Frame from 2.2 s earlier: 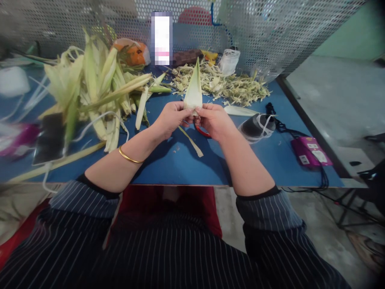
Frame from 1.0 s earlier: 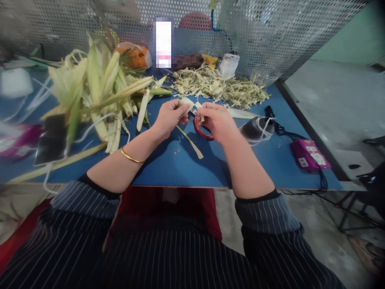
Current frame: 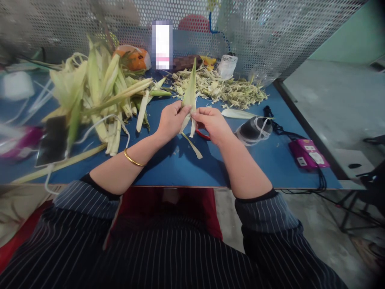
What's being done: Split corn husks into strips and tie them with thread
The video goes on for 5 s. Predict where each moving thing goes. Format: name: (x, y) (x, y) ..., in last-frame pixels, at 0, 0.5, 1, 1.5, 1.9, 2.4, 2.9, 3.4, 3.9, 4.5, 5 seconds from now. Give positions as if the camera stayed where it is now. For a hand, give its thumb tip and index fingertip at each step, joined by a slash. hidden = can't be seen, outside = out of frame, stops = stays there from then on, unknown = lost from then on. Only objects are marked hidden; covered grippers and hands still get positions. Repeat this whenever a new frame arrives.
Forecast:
pale green corn husk: (190, 96) (188, 97) (193, 113) (192, 114) (192, 115) (189, 123) (187, 124) (189, 129) (185, 129) (174, 123) (179, 119)
narrow husk strip: hidden hidden hidden hidden hidden hidden hidden hidden hidden (206, 136) (197, 143)
left hand: (191, 106)/(184, 116) (189, 105)/(181, 116) (195, 107)/(189, 119) (198, 104)/(198, 115) (198, 103)/(197, 118) (198, 103)/(195, 116) (200, 101)/(197, 119) (197, 102)/(195, 114) (197, 101)/(194, 116) (176, 96)/(175, 107) (179, 89)/(173, 109)
right hand: (187, 111)/(197, 121) (194, 108)/(199, 116) (194, 110)/(202, 118) (193, 107)/(194, 116) (194, 107)/(199, 117) (191, 108)/(201, 120) (193, 107)/(198, 119) (191, 103)/(200, 119) (198, 99)/(205, 116) (199, 102)/(207, 116) (179, 123)/(188, 127)

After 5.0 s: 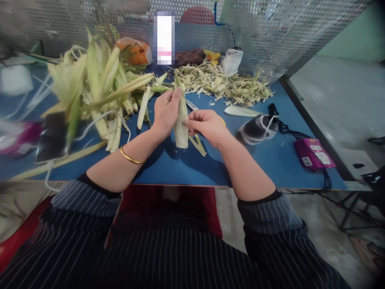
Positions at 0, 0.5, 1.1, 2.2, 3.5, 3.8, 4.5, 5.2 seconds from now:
pale green corn husk: (182, 116) (199, 94) (201, 94) (175, 101) (189, 100) (178, 99) (172, 101) (176, 104)
left hand: (182, 84)/(176, 105) (198, 102)/(192, 109) (201, 101)/(196, 111) (176, 96)/(173, 102) (191, 109)/(191, 107) (189, 97)/(192, 103) (175, 84)/(177, 92) (181, 93)/(184, 95)
right hand: (181, 121)/(190, 125) (194, 104)/(202, 111) (193, 104)/(196, 110) (262, 75)/(257, 91) (190, 110)/(193, 116) (185, 116)/(189, 121) (182, 116)/(186, 121) (184, 121)/(189, 125)

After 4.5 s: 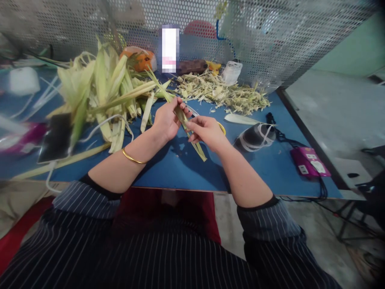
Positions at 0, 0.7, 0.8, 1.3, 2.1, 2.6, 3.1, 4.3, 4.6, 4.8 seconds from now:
pale green corn husk: (176, 108) (180, 110) (175, 107) (173, 107) (189, 122) (169, 107) (168, 105) (190, 125) (180, 107) (176, 107)
thin husk strip with wide end: (197, 149) (197, 149) (197, 149) (197, 149) (197, 149) (197, 149) (192, 143) (201, 120) (190, 111) (182, 101)
narrow husk strip: (200, 149) (200, 149) (200, 149) (197, 143) (199, 121) (212, 100) hidden hidden hidden hidden
left hand: (179, 92)/(180, 100) (184, 100)/(187, 102) (180, 99)/(182, 100) (183, 103)/(184, 107) (196, 119)/(202, 123) (176, 106)/(177, 107) (176, 102)/(177, 104) (198, 120)/(201, 124) (190, 105)/(192, 109) (182, 98)/(186, 102)
right hand: (185, 122)/(188, 127) (186, 127)/(191, 130) (187, 129)/(191, 131) (196, 134)/(197, 135) (201, 114)/(204, 118) (217, 99)/(213, 105) (189, 138)/(192, 137) (200, 116)/(202, 119) (195, 112)/(198, 122) (186, 124)/(191, 129)

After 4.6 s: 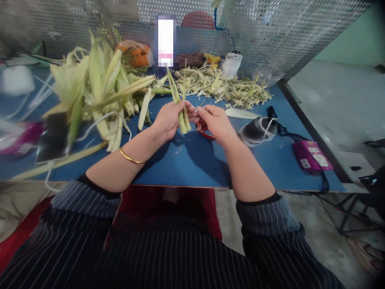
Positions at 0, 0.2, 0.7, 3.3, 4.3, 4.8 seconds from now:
pale green corn husk: (177, 103) (174, 102) (172, 100) (148, 59) (79, 13) (190, 96)
thin husk strip with wide end: (185, 104) (177, 93) (174, 84) hidden hidden hidden
broad pointed corn husk: hidden hidden hidden hidden (92, 2) (204, 102)
left hand: (188, 100)/(189, 104) (180, 93)/(183, 97) (185, 95)/(182, 103) (151, 70)/(154, 74) (106, 37)/(92, 43) (188, 109)/(184, 112)
right hand: (193, 107)/(197, 117) (185, 119)/(189, 125) (182, 126)/(182, 131) (186, 121)/(188, 120) (185, 124)/(187, 122) (208, 92)/(210, 95)

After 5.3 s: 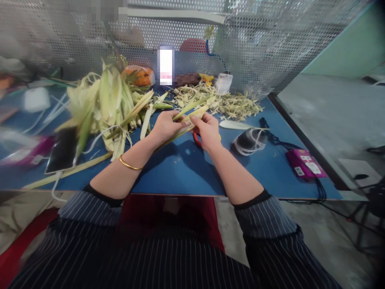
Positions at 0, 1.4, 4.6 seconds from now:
pale green corn husk: (185, 110) (164, 96) (162, 98)
red and yellow scissors: (200, 136) (200, 136) (197, 127)
broad pointed corn husk: (189, 120) (193, 94) (164, 111)
left hand: (189, 123)/(183, 125) (161, 93)/(163, 103) (167, 114)/(164, 113)
right hand: (191, 115)/(192, 117) (205, 115)/(204, 119) (185, 126)/(191, 121)

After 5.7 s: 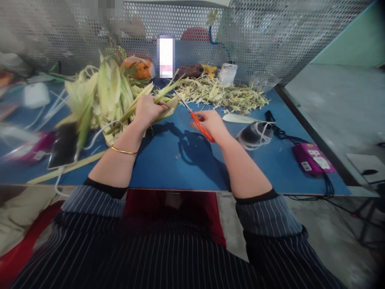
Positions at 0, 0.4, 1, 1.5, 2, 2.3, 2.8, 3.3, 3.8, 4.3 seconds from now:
red and yellow scissors: (197, 121) (205, 116) (200, 130) stops
broad pointed corn husk: hidden hidden (179, 113) (180, 128) (181, 135) (180, 137) (178, 138) (177, 137) (181, 138) (183, 134)
right hand: (192, 124)/(191, 123) (196, 115)/(201, 115) (193, 107)/(197, 108) (195, 109)/(199, 108) (194, 109)/(196, 111) (191, 111)/(195, 112) (189, 112)/(193, 114) (188, 109)/(192, 113) (192, 110)/(191, 112) (194, 107)/(192, 109)

